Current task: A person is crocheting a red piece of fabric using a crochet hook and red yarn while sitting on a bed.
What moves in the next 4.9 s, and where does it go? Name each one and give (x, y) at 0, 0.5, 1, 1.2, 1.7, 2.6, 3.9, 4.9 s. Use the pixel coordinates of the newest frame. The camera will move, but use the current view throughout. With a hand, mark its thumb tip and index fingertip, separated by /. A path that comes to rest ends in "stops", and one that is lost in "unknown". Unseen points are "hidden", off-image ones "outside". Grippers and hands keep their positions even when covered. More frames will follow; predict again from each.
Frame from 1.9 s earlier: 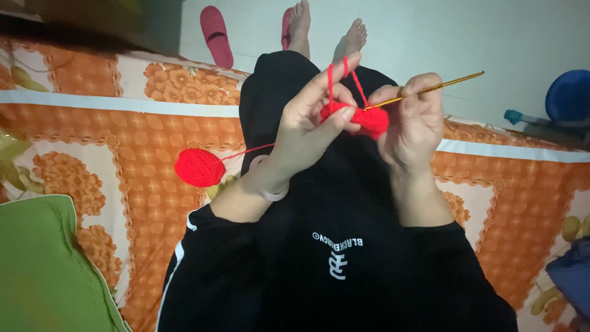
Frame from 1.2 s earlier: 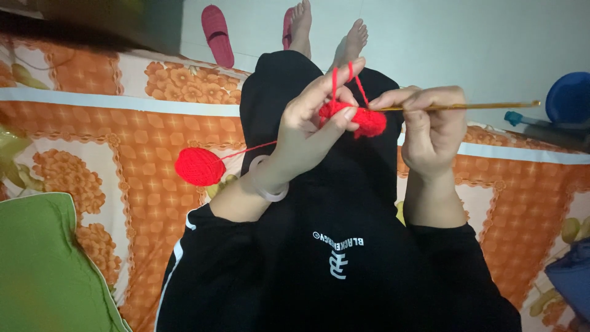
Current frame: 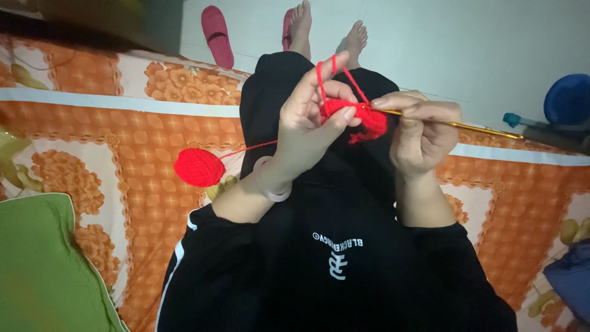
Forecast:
gold crochet hook: (444, 123) (439, 125) (421, 147) (408, 149) (381, 141) (432, 123) (442, 110) (414, 105)
red crocheted piece: (360, 119) (356, 117) (351, 113) (359, 118) (356, 118) (345, 112) (355, 127) (370, 122)
left hand: (353, 109)/(344, 59) (353, 111)/(342, 62) (355, 113)/(341, 65) (355, 110)/(339, 58) (355, 110)/(338, 58) (355, 107)/(348, 68) (362, 120)/(357, 67) (368, 119)/(359, 70)
right hand: (410, 113)/(411, 112) (408, 114)/(409, 115) (397, 129)/(385, 124) (400, 148)/(388, 132) (362, 123)/(367, 124) (406, 111)/(397, 117) (422, 105)/(414, 108) (412, 104)/(406, 101)

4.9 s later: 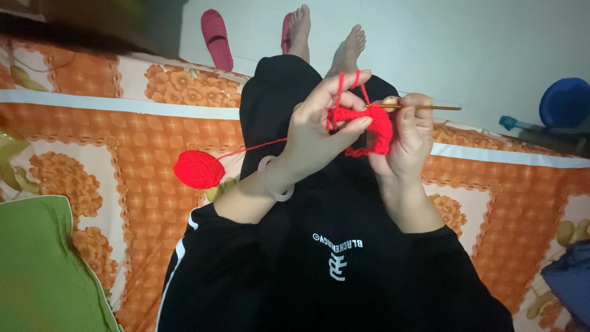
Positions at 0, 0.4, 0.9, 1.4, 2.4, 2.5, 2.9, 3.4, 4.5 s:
gold crochet hook: (413, 107) (422, 111) (421, 128) (425, 129) (420, 107) (422, 107) (439, 115) (451, 137) (411, 108)
red crocheted piece: (371, 124) (359, 122) (353, 122) (363, 126) (374, 121) (370, 118) (362, 124) (358, 138) (349, 118)
left hand: (369, 121)/(360, 72) (365, 119)/(356, 76) (368, 126)/(361, 80) (376, 128)/(371, 84) (373, 112)/(359, 70) (368, 116)/(352, 72) (359, 119)/(352, 85) (360, 132)/(359, 77) (367, 121)/(358, 73)
right hand: (411, 107)/(405, 104) (414, 108)/(410, 108) (399, 120)/(396, 125) (410, 124)/(404, 122) (405, 104)/(400, 101) (409, 106)/(401, 103) (423, 112)/(413, 112) (429, 129)/(414, 130) (402, 110)/(393, 110)

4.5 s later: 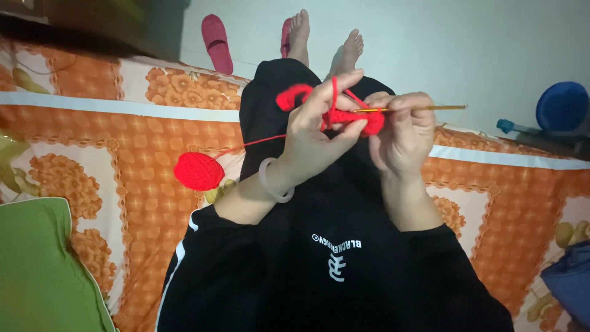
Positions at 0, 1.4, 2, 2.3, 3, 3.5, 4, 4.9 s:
gold crochet hook: (408, 109) (433, 98) (438, 127) (441, 109) (421, 146) (379, 145) (397, 151) (413, 107)
red crocheted piece: (348, 118) (353, 115) (343, 111) (353, 113) (345, 111) (358, 109) (334, 102) (361, 117)
left hand: (366, 121)/(357, 74) (352, 109)/(349, 71) (354, 109)/(347, 71) (355, 109)/(349, 66) (355, 110)/(345, 68) (354, 110)/(343, 63) (343, 97)/(341, 68) (364, 112)/(353, 63)
right hand: (400, 110)/(391, 110) (416, 100)/(409, 100) (412, 120)/(405, 111) (419, 105)/(411, 105) (403, 129)/(391, 125) (366, 128)/(364, 126) (380, 139)/(367, 126) (398, 105)/(392, 104)

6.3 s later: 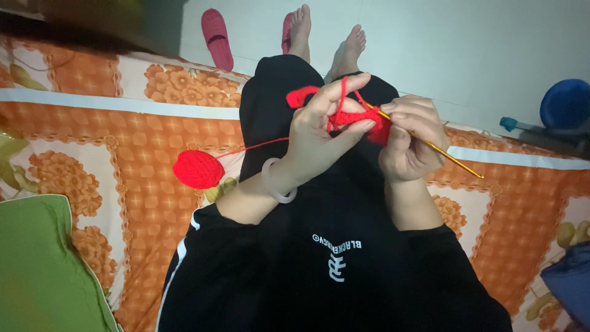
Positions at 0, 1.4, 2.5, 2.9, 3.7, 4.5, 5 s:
gold crochet hook: (423, 140) (407, 138) (431, 107) (404, 107) (418, 94) (423, 96) (429, 98)
red crocheted piece: (358, 120) (360, 125) (348, 148) (343, 112) (372, 124) (370, 123) (369, 128)
left hand: (372, 121)/(364, 78) (365, 123)/(357, 72) (349, 145)/(375, 105) (361, 121)/(364, 79) (350, 115)/(363, 78) (347, 113)/(357, 71) (356, 115)/(353, 56)
right hand: (400, 125)/(394, 119) (388, 125)/(383, 123) (419, 109)/(409, 114) (394, 106)/(387, 105) (409, 94)/(400, 95) (415, 94)/(404, 98) (413, 99)/(403, 101)

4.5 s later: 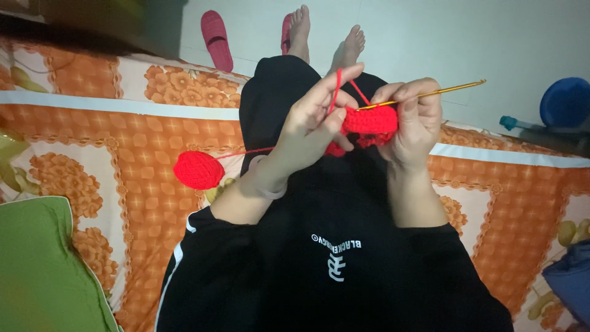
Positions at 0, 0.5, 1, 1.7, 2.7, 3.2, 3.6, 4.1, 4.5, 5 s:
gold crochet hook: (421, 95) (427, 98) (441, 98) (445, 107) (409, 127) (413, 105) (422, 97) (442, 110) (432, 130) (422, 145)
red crocheted piece: (369, 123) (367, 127) (358, 127) (362, 121) (347, 116) (353, 109) (358, 112) (357, 113) (358, 108) (359, 107)
left hand: (345, 113)/(355, 71) (355, 114)/(351, 56) (349, 112)/(352, 64) (355, 112)/(349, 66) (347, 109)/(340, 61) (356, 115)/(343, 59) (350, 111)/(349, 62) (351, 112)/(342, 65) (351, 111)/(344, 70) (347, 114)/(340, 71)
right hand: (413, 94)/(402, 98) (411, 99)/(402, 100) (417, 100)/(406, 100) (423, 103)/(414, 100) (378, 115)/(378, 113) (391, 106)/(386, 103) (401, 102)/(395, 101) (406, 112)/(399, 105) (396, 119)/(388, 114) (380, 119)/(374, 120)

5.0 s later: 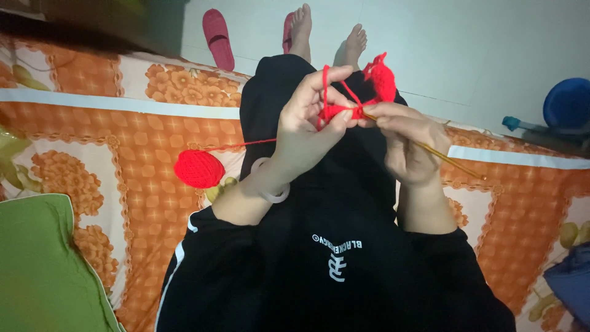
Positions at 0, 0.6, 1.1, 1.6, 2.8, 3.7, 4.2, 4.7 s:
gold crochet hook: (423, 146) (433, 134) (439, 122) (430, 140) (383, 147) (419, 114) (417, 125) (423, 133)
red crocheted piece: (360, 107) (360, 110) (359, 110) (359, 109) (352, 106) (352, 112) (363, 120) (371, 126)
left hand: (348, 114)/(342, 71) (346, 111)/(343, 69) (351, 113)/(339, 59) (352, 113)/(341, 71) (353, 111)/(331, 69) (361, 120)/(348, 55) (361, 118)/(346, 63) (372, 126)/(356, 67)
right hand: (381, 120)/(375, 120) (396, 117)/(391, 120) (408, 117)/(407, 115) (398, 123)/(391, 120) (368, 123)/(358, 121) (401, 114)/(393, 111) (397, 114)/(390, 114) (404, 124)/(402, 124)

